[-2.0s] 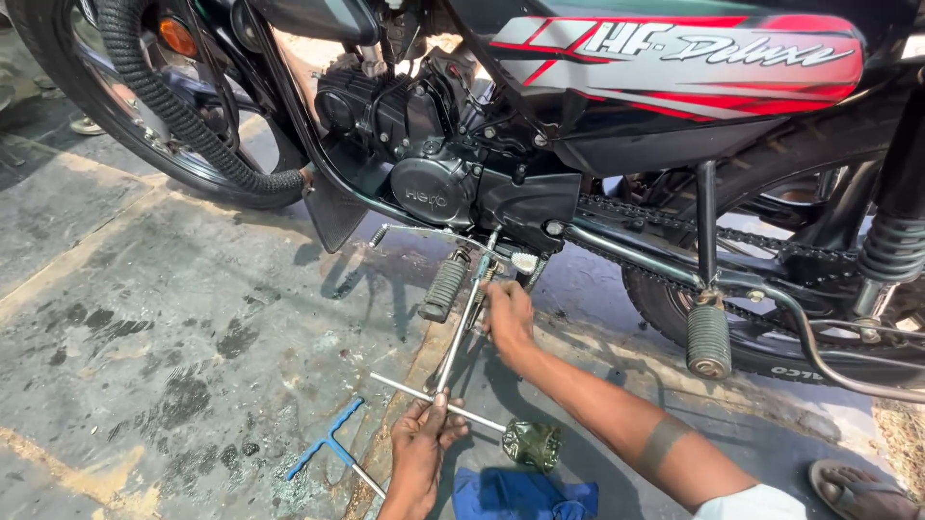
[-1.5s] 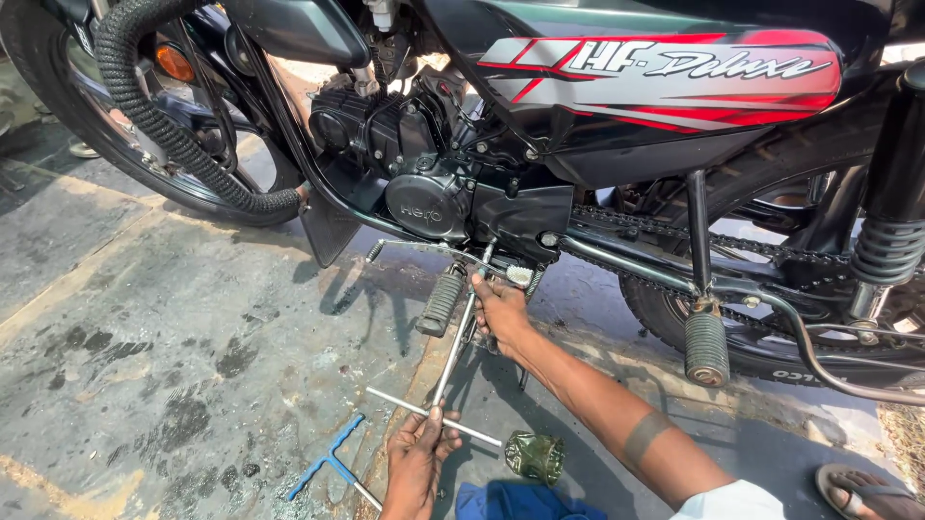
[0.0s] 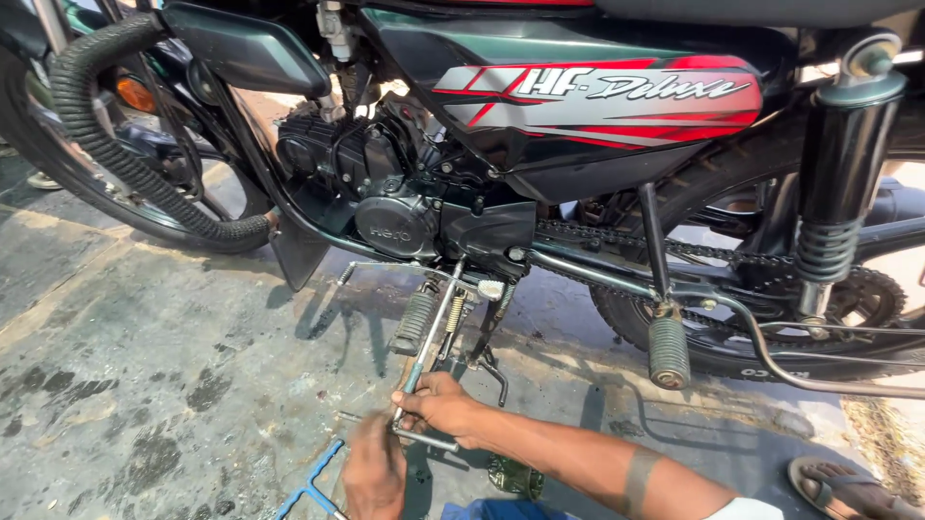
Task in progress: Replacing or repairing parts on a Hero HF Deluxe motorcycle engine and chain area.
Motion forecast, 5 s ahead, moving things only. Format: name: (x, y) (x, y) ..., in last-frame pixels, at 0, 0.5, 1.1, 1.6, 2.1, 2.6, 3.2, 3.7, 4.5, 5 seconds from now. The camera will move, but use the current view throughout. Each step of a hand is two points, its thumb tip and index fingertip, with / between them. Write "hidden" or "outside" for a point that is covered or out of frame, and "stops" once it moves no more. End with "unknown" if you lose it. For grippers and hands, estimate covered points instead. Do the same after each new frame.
left hand: (399, 438)/(398, 411) (412, 453)/(400, 446) (384, 433)/(403, 429) (399, 460)/(386, 465) (408, 451)/(389, 444) (428, 440)/(404, 421) (425, 445)/(403, 444) (419, 446)/(412, 421) (418, 440)/(405, 421) (379, 428)/(440, 439)
right hand: (394, 397)/(398, 401) (388, 411)/(394, 408) (391, 406)/(399, 411) (387, 411)/(395, 402) (398, 399)/(409, 387) (401, 387)/(411, 385) (396, 391)/(405, 395) (399, 388)/(406, 388) (399, 386)/(405, 383) (403, 381)/(408, 379)

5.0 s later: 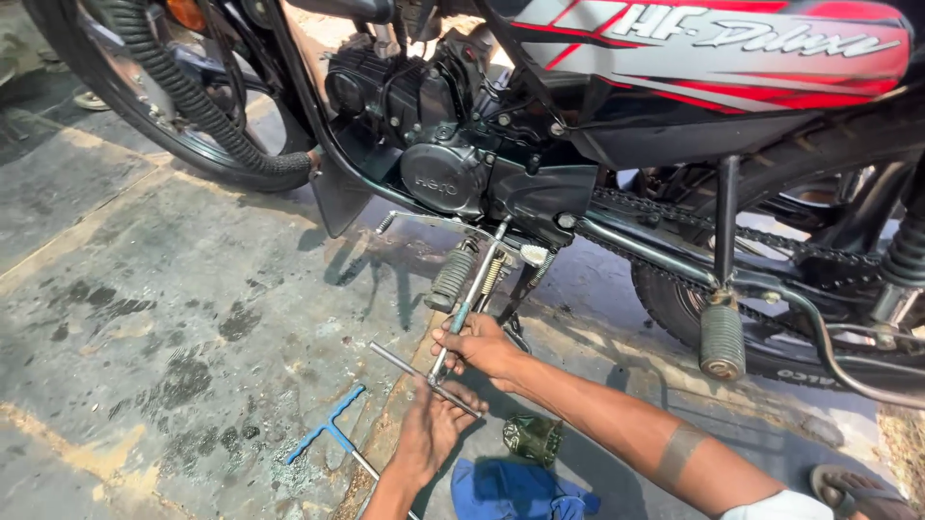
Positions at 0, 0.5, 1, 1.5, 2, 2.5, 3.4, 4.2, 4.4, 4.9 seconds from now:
steel T-handle socket wrench: (462, 311) (466, 324) (445, 302) (449, 306) (452, 313) (460, 319) (455, 316) (450, 327) (450, 324) (471, 328)
left hand: (408, 376)/(466, 395) (462, 394)/(460, 389) (445, 392)/(442, 362) (440, 367)/(406, 343) (441, 396)/(436, 374) (433, 407)/(434, 388) (421, 401)/(423, 377) (426, 413)/(427, 376) (423, 404)/(431, 384) (433, 370)/(444, 377)
right hand: (435, 335)/(439, 334) (409, 394)/(373, 392) (424, 372)/(416, 364) (457, 365)/(425, 364) (431, 391)/(441, 402) (431, 406)/(447, 405) (434, 400)/(447, 400) (424, 417)/(426, 399) (415, 374)/(418, 363) (467, 294)/(460, 306)

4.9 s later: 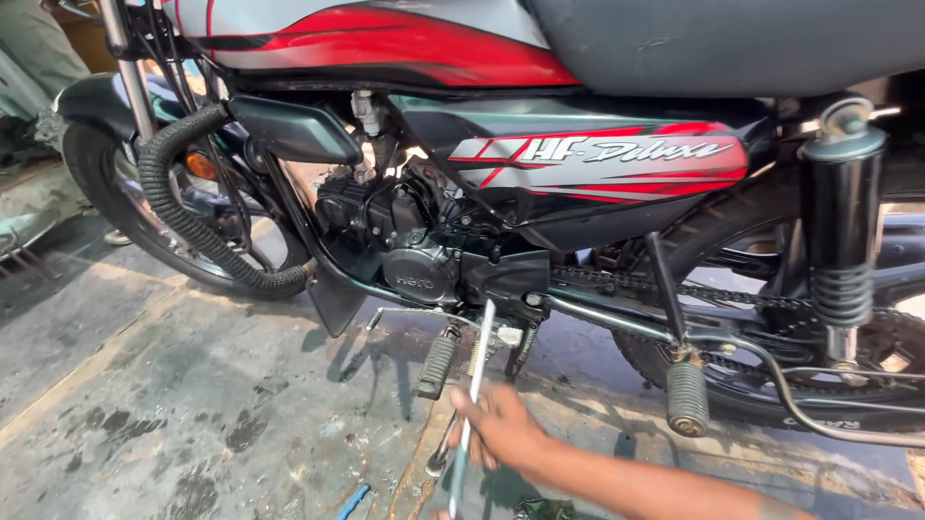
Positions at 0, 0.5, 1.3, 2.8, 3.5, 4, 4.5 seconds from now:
steel T-handle socket wrench: (467, 426) (463, 378) (466, 355) (464, 361) stops
left hand: (437, 475)/(449, 481) (426, 415)/(463, 439) (438, 381)/(433, 356) (471, 454)/(468, 429) (448, 448)/(439, 456) (437, 458)/(434, 448) (424, 454)/(427, 447)
right hand: (455, 394)/(452, 406) (462, 322)/(462, 324) (473, 498)/(461, 413) (473, 481)/(451, 435) (487, 473)/(484, 460) (451, 482)/(475, 463) (448, 483)/(464, 468)

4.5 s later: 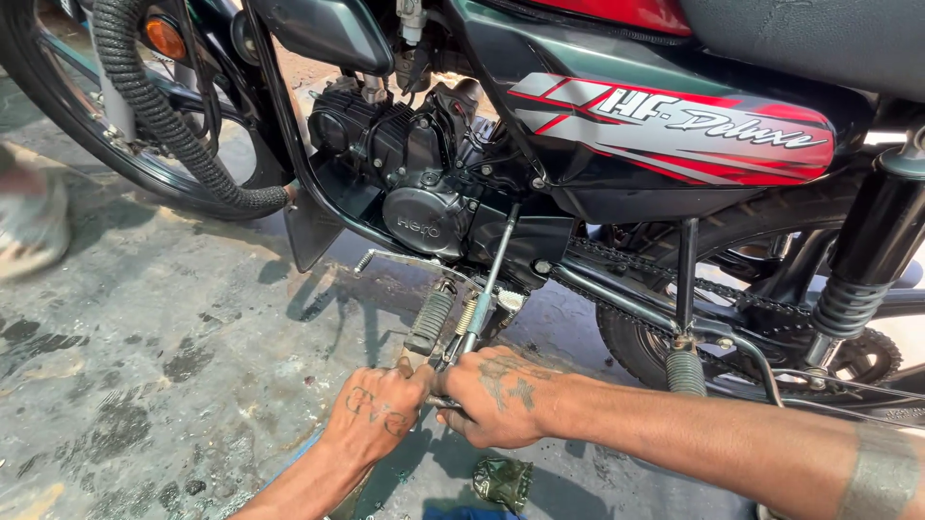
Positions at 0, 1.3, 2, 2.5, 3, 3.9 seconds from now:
steel T-handle socket wrench: (480, 311) hidden outside outside stops
small dark green grease tub: (502, 481) (496, 481) (265, 451) (272, 459) stops
blue cloth rag: (470, 514) (470, 514) (470, 514) (470, 514) (470, 514) outside
right hand: (447, 422)/(460, 409) (499, 515)/(503, 448) (263, 484)/(272, 404) outside/(539, 488) outside outside

